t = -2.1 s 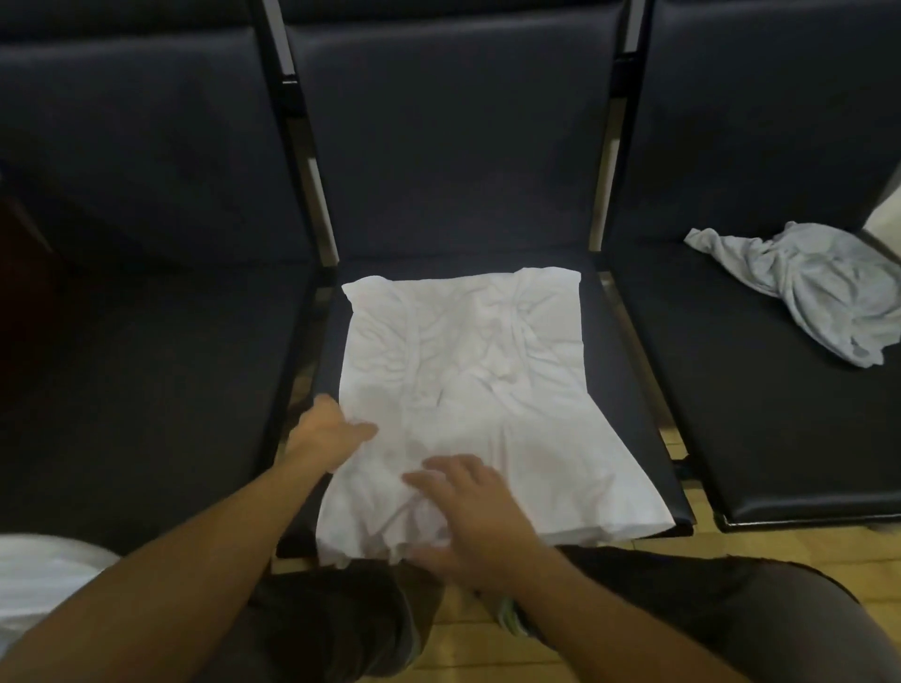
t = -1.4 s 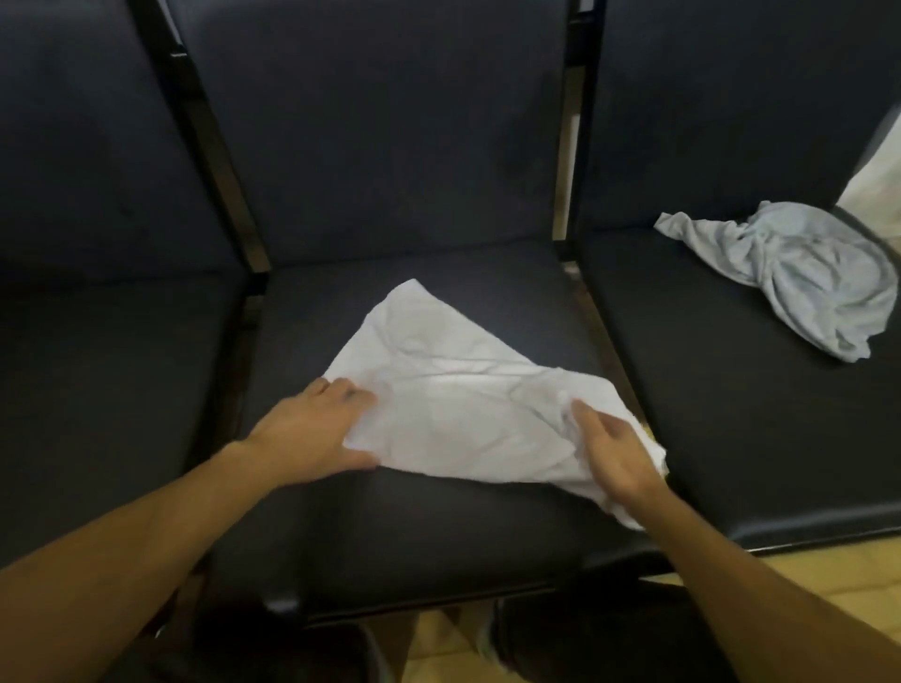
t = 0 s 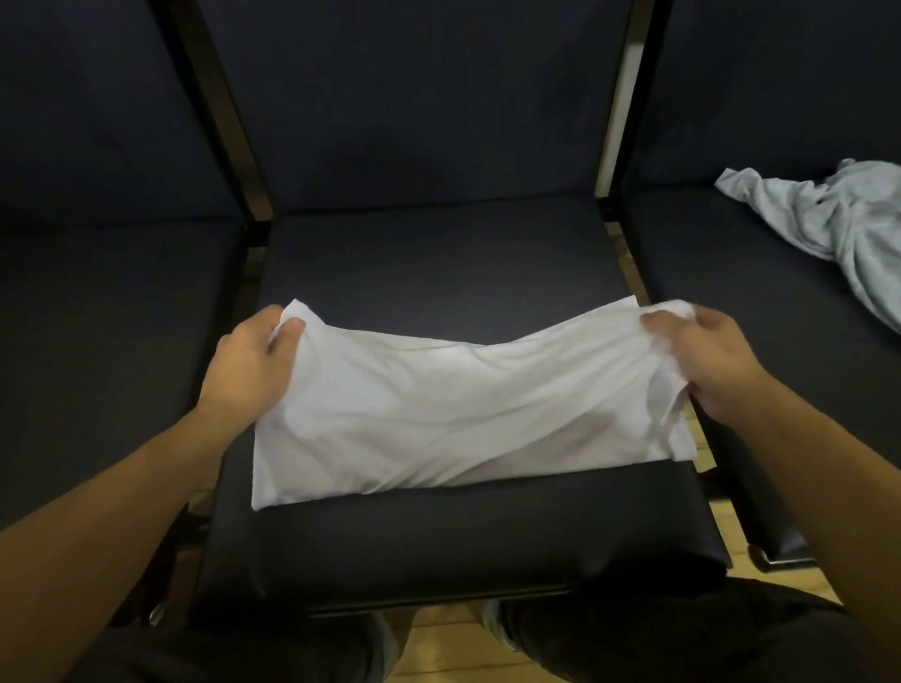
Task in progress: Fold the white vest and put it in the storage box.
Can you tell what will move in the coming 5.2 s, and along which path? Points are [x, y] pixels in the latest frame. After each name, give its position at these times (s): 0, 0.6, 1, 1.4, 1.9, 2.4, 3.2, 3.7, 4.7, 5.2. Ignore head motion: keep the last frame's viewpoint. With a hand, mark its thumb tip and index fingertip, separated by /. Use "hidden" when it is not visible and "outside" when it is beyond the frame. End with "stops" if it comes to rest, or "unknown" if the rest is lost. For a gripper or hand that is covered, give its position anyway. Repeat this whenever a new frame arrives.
white vest: [472, 411] [467, 401] [459, 378] [413, 226] [440, 351] [449, 346] [463, 343] [465, 352] [378, 343] [334, 363]
left hand: [294, 317]/[292, 340] [299, 333]/[302, 325] [272, 314]/[291, 302] [177, 215]/[179, 195] [313, 374]/[306, 367] [360, 362]/[329, 290] [347, 397]/[345, 405] [335, 436]/[336, 426] [507, 306]/[475, 289] [285, 357]/[298, 342]
right hand: [642, 319]/[640, 323] [586, 323]/[592, 313] [573, 313]/[592, 311] [631, 196]/[640, 194] [597, 326]/[587, 330] [550, 305]/[570, 256] [528, 366]/[529, 374] [542, 408]/[536, 405] [393, 231]/[393, 254] [342, 367]/[328, 323]

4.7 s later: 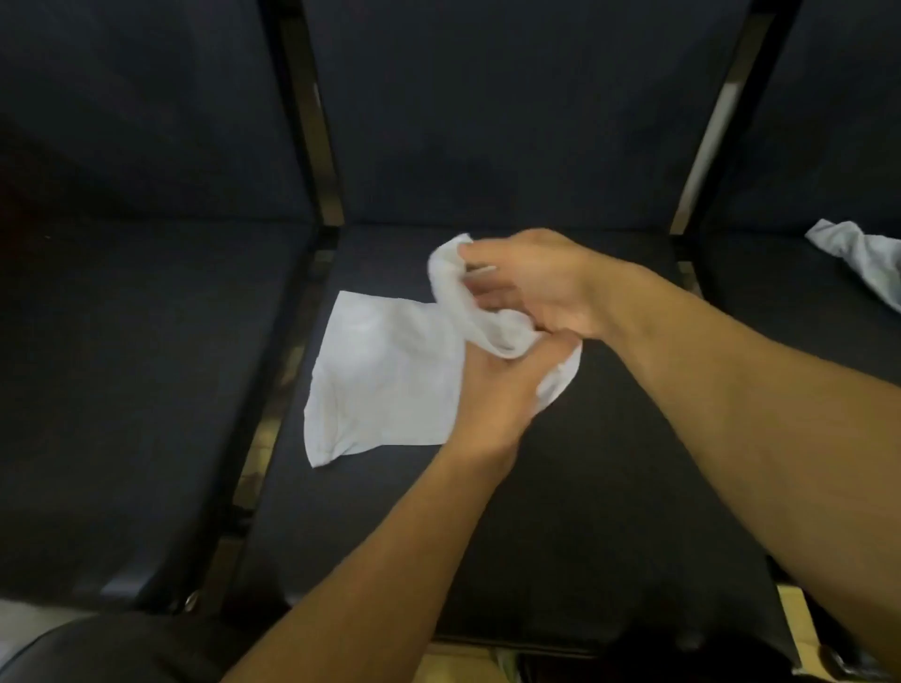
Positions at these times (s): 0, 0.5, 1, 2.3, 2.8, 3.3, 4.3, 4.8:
white vest: [429, 363] [364, 375] [375, 396] [373, 383] [356, 376] [359, 382] [434, 433] [35, 610]
left hand: [569, 343]/[533, 319] [335, 364]/[348, 350] [320, 359]/[336, 351] [310, 379]/[311, 342] [277, 371]/[285, 342] [286, 369]/[283, 344] [425, 404]/[432, 350] [127, 420]/[234, 412]
right hand: [460, 254]/[455, 276] [388, 380]/[379, 334] [397, 334]/[413, 320] [388, 256]/[385, 247] [367, 263]/[367, 257] [398, 281]/[383, 272] [428, 417]/[486, 352] [197, 419]/[248, 299]

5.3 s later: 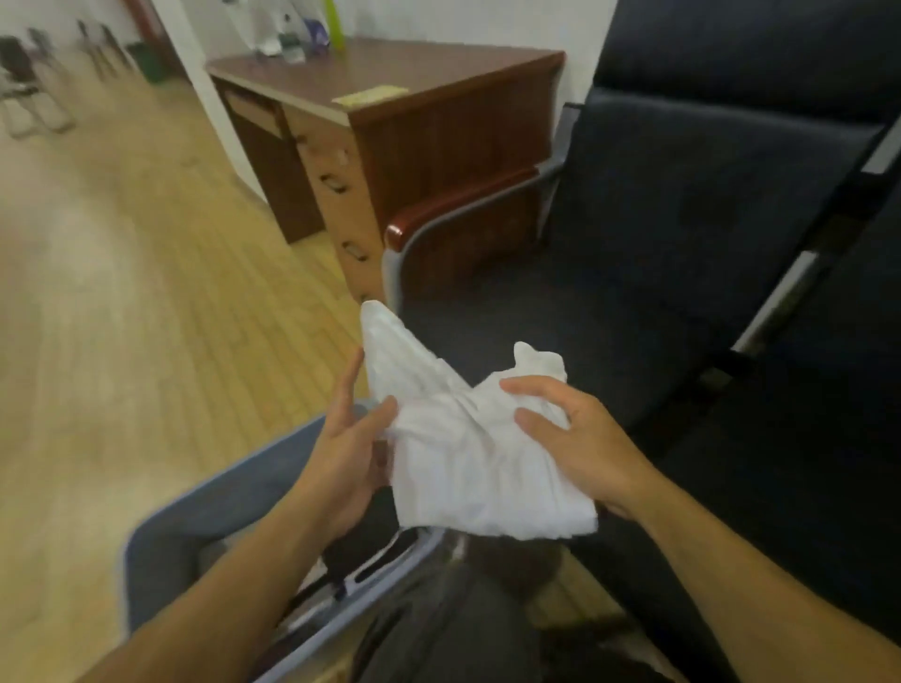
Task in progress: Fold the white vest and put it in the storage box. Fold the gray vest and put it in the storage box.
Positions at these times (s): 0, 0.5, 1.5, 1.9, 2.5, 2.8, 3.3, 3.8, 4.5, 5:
white vest: [472, 444] [254, 508] [242, 590] [193, 560] hidden hidden hidden hidden hidden hidden
gray vest: outside outside outside outside outside outside outside outside [890, 357] outside
left hand: [400, 398]/[372, 349] [241, 548]/[209, 491] [228, 642]/[217, 554] [299, 475]/[280, 383] outside outside outside outside outside unknown
right hand: [515, 405]/[499, 384] [296, 509]/[270, 468] [285, 574]/[280, 523] [291, 471]/[290, 410] outside outside outside outside unknown

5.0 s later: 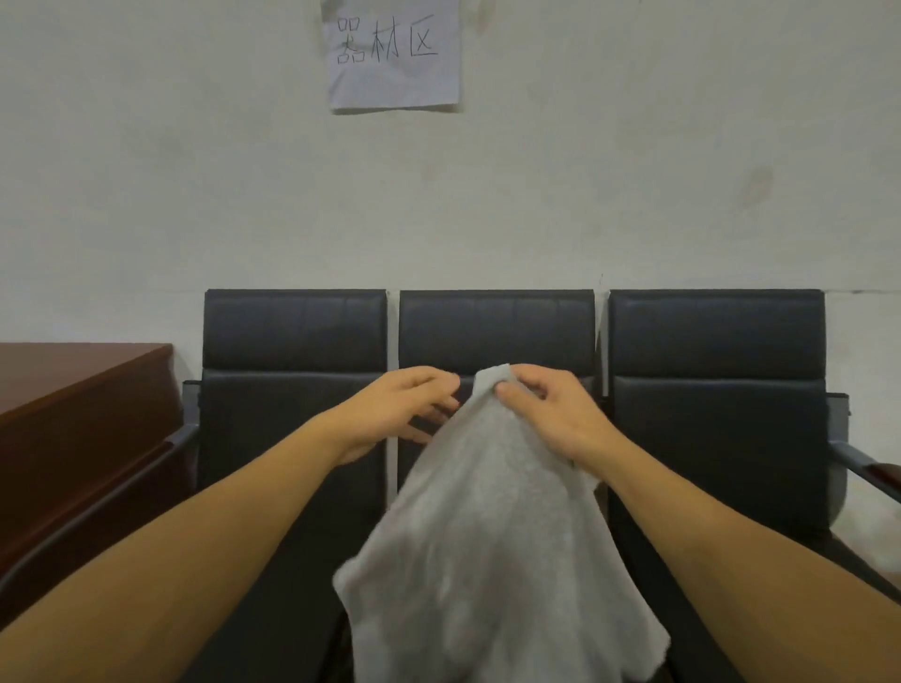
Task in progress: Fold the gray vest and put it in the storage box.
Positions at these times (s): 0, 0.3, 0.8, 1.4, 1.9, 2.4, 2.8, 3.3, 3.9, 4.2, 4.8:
gray vest: [493, 542] [530, 518] [488, 529] [527, 511] [493, 536] [506, 551] [527, 534] [527, 531] [500, 515] [497, 419] [499, 645]
left hand: [460, 380]/[469, 394] [480, 413]/[501, 416] [488, 415]/[484, 432] [448, 477]/[438, 476] [516, 422]/[506, 416] [464, 503]/[465, 514] [496, 479]/[480, 446] [453, 524]/[447, 534] [425, 422]/[434, 428] [420, 358]/[434, 363] outside/[450, 682]
right hand: [497, 380]/[485, 378] [486, 412]/[469, 397] [498, 456]/[490, 465] [528, 394]/[527, 404] [476, 437]/[481, 428] [540, 407]/[528, 418] [533, 420]/[519, 419] [566, 432]/[541, 433] [576, 433]/[569, 427] [600, 364]/[598, 348] outside

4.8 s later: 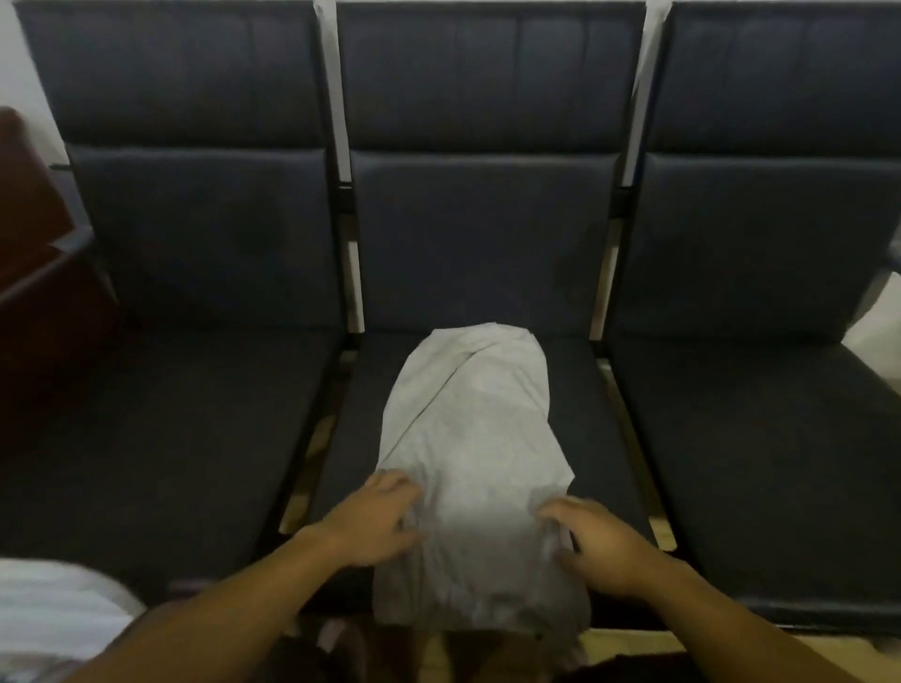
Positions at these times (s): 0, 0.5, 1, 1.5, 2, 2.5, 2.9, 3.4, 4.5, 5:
gray vest: [476, 472] [459, 455] [470, 473] [470, 472] [467, 430] [467, 463] [469, 484] [469, 465] [482, 450] [480, 444]
left hand: [425, 529]/[422, 495] [412, 448]/[390, 430] [425, 387]/[425, 394] [415, 365]/[410, 377] [447, 345]/[440, 341] [430, 428]/[446, 418] [431, 446]/[438, 445] [409, 370]/[380, 364] [420, 336]/[413, 327] [401, 366]/[384, 363]
right hand: [547, 538]/[530, 511] [506, 470]/[518, 429] [534, 414]/[544, 417] [541, 407]/[548, 419] [506, 357]/[514, 357] [529, 396]/[519, 401] [480, 438]/[458, 417] [530, 376]/[516, 367] [520, 425]/[522, 396] [509, 374]/[520, 347]

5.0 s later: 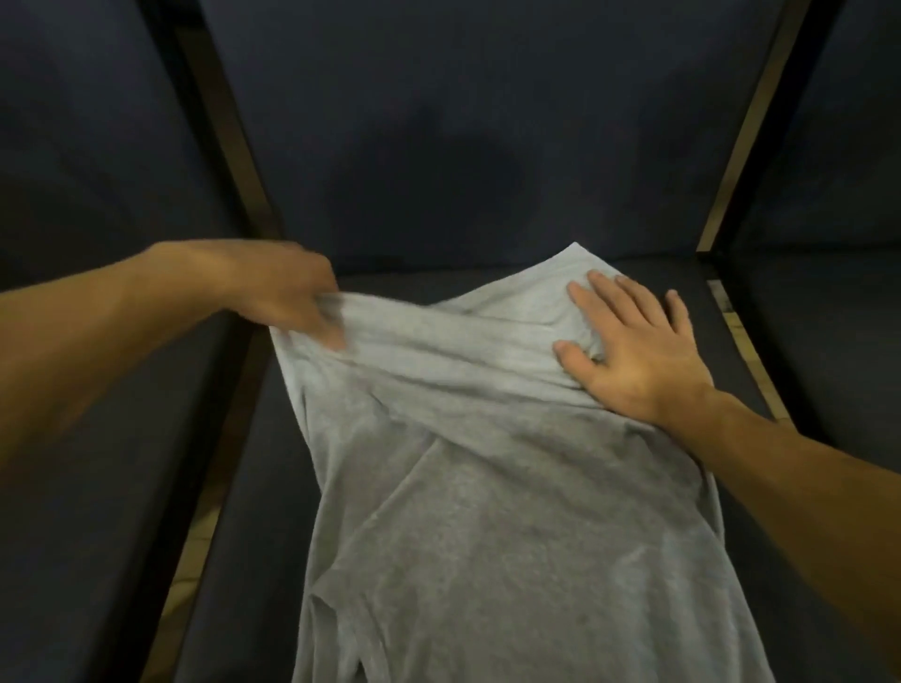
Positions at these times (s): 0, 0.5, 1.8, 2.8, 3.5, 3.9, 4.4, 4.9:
gray vest: [514, 486] [525, 479] [530, 546] [555, 502] [565, 537] [562, 556] [539, 540] [536, 544]
left hand: [349, 347]/[318, 341] [427, 494]/[425, 388] [360, 605]/[388, 619] outside/[379, 634] [318, 678]/[358, 595] [268, 625]/[289, 552] [263, 619]/[295, 512] [355, 678]/[389, 656]
right hand: [562, 342]/[575, 283] [581, 345]/[635, 285] [658, 614]/[635, 644] [763, 620]/[754, 516] outside outside outside outside

